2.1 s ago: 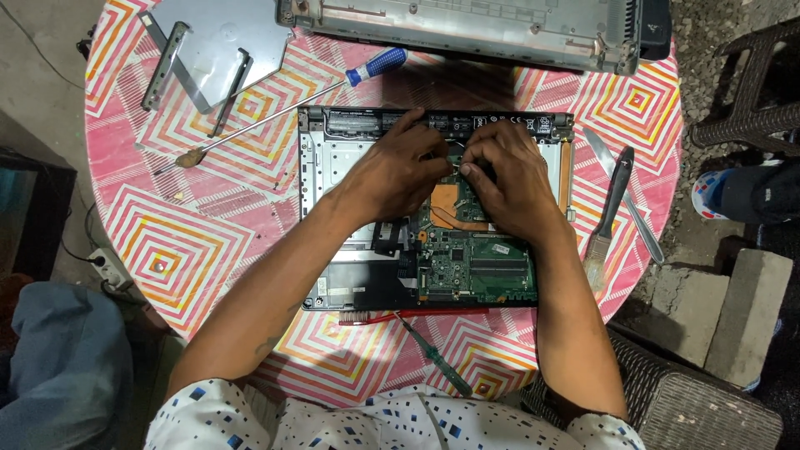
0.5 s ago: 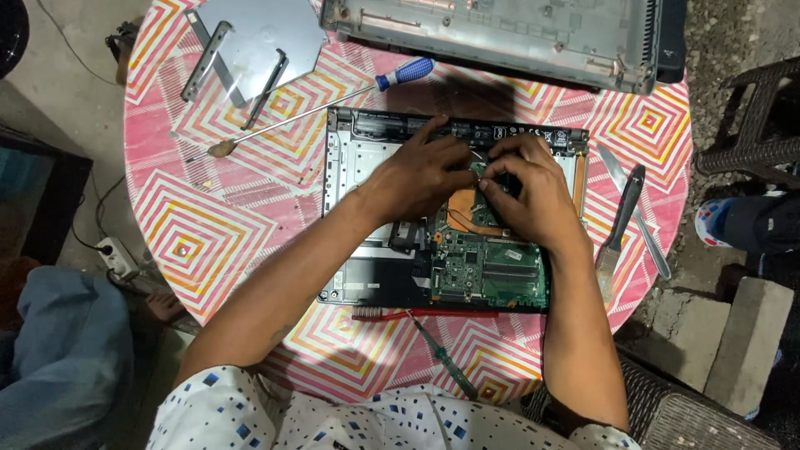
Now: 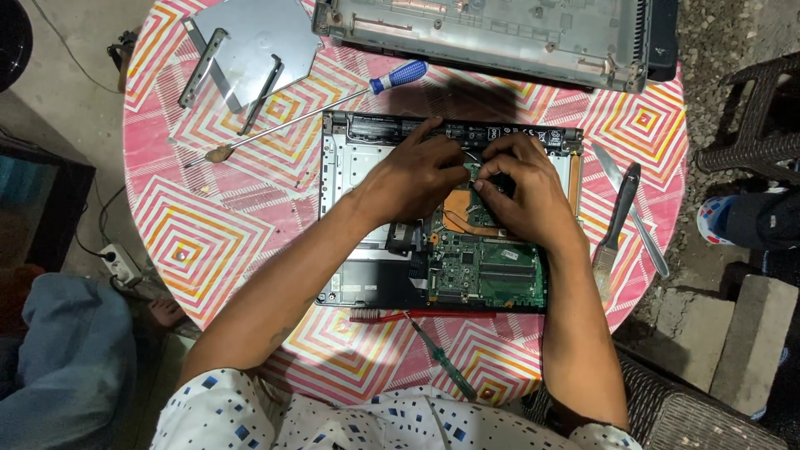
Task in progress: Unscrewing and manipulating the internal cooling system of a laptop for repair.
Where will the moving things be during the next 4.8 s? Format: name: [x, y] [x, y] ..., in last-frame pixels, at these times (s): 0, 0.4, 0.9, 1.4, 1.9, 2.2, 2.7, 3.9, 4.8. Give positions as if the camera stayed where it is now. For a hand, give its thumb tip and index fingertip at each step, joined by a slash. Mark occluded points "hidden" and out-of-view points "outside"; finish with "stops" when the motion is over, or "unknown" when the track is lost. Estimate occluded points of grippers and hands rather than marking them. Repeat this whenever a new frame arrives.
left hand: [453, 177]/[457, 182] [447, 180]/[460, 183] [446, 187]/[463, 187] [446, 184]/[461, 182] [451, 181]/[455, 182] [451, 181]/[455, 182] [449, 182]/[460, 182] [457, 189]/[492, 169] [456, 191]/[480, 177]

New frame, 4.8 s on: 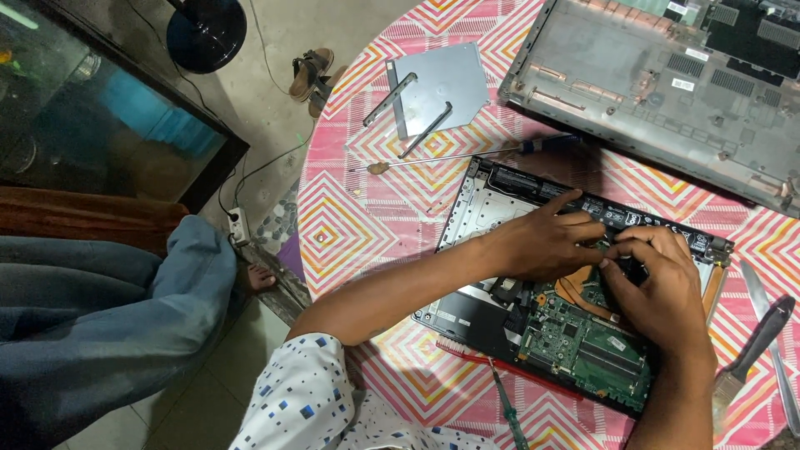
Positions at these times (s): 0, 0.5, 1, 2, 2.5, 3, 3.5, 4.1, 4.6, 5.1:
left hand: [576, 261]/[608, 256] [578, 256]/[589, 257] [577, 255]/[585, 251] [575, 252]/[582, 250] [575, 253]/[583, 251] [574, 252]/[586, 251] [573, 253]/[581, 255] [577, 255]/[594, 251] [577, 256]/[593, 256] [582, 254]/[605, 259]
right hand: [607, 263]/[612, 256] [606, 263]/[610, 256] [609, 275]/[608, 266] [612, 269]/[616, 264] [616, 273]/[613, 266] [616, 278]/[610, 268] [612, 276]/[612, 267] [605, 263]/[608, 262] stops

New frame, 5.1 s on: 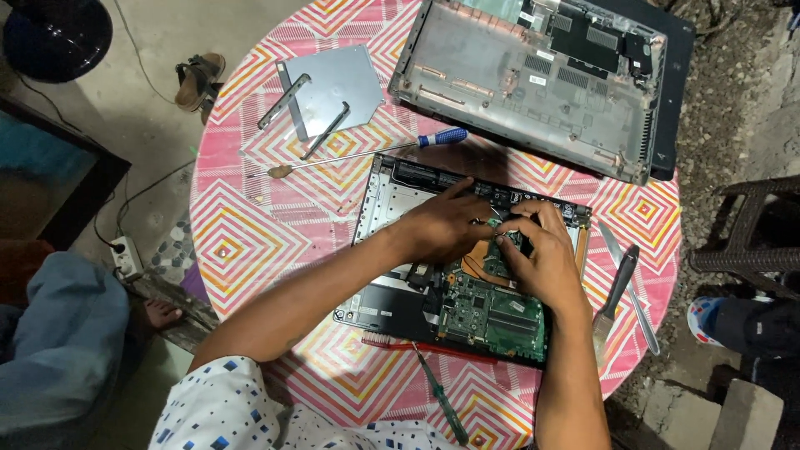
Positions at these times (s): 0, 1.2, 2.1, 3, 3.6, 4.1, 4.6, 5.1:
battery cable with white connector: hidden hidden [515, 229] [514, 229] [494, 218] [479, 209] [473, 208] [490, 212]
left hand: [481, 233]/[499, 235] [476, 238]/[500, 239] [469, 221]/[491, 213] [468, 209]/[466, 209] [462, 219]/[465, 213] [462, 221]/[463, 212] stops
right hand: [500, 240]/[502, 234] [500, 238]/[501, 235] [505, 234]/[504, 227] [492, 232]/[495, 224] [497, 220]/[498, 213] [493, 217]/[488, 211] [486, 220]/[482, 214] [495, 214]/[493, 210]

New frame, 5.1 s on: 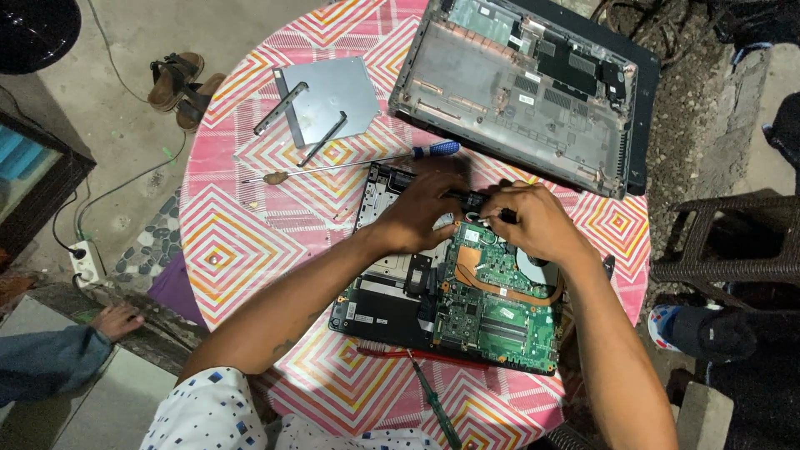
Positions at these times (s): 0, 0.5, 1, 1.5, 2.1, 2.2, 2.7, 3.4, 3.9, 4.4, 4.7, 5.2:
battery cable with white connector: [484, 221] [496, 222] [502, 221] [491, 226] [487, 226] [486, 225] [482, 223] [500, 224] [505, 237] stops
left hand: [455, 228]/[453, 221] [460, 230]/[470, 214] [489, 257]/[496, 228] [481, 252]/[485, 232] [474, 247]/[483, 230] [474, 247]/[484, 230] [473, 246]/[483, 229] [473, 247]/[483, 232] stops
right hand: [488, 223]/[487, 219] [501, 224]/[506, 223] [503, 221]/[503, 220] [495, 224]/[495, 222] [494, 227]/[491, 227] [493, 228]/[492, 228] [492, 228]/[495, 229] [513, 228]/[503, 211] [512, 246]/[512, 229] [509, 244]/[502, 232] [507, 242]/[499, 233] [507, 235]/[496, 228]

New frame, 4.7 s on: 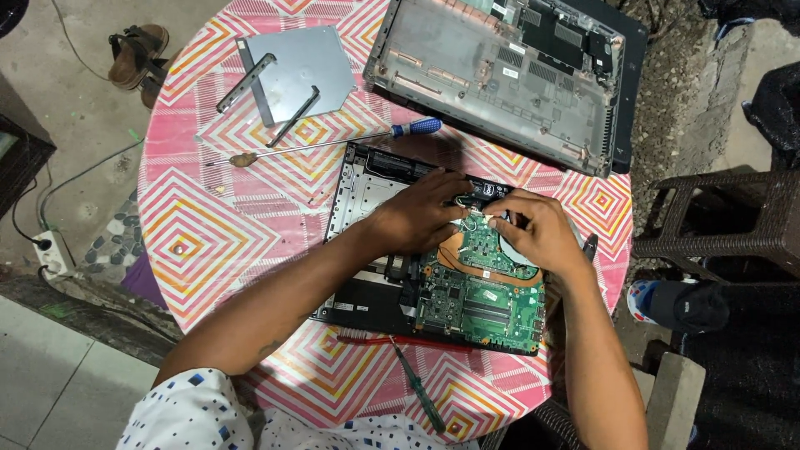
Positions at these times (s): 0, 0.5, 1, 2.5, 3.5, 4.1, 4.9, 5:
right hand: [491, 224]/[483, 215] [491, 217]/[480, 210] [492, 216]/[482, 213] [489, 231]/[488, 225] [511, 232]/[505, 217] [501, 238]/[494, 228] stops

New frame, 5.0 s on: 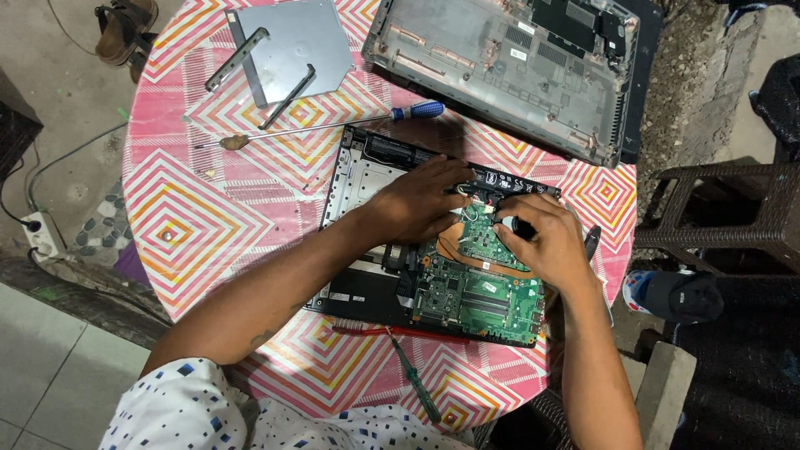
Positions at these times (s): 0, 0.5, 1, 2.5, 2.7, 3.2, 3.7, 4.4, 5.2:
right hand: [500, 230]/[496, 215] [498, 229]/[496, 217] [502, 228]/[490, 213] [498, 227]/[496, 222] [497, 227]/[497, 222] [500, 225]/[492, 223] [500, 227]/[495, 224] [514, 227]/[499, 222] [532, 230]/[526, 225]

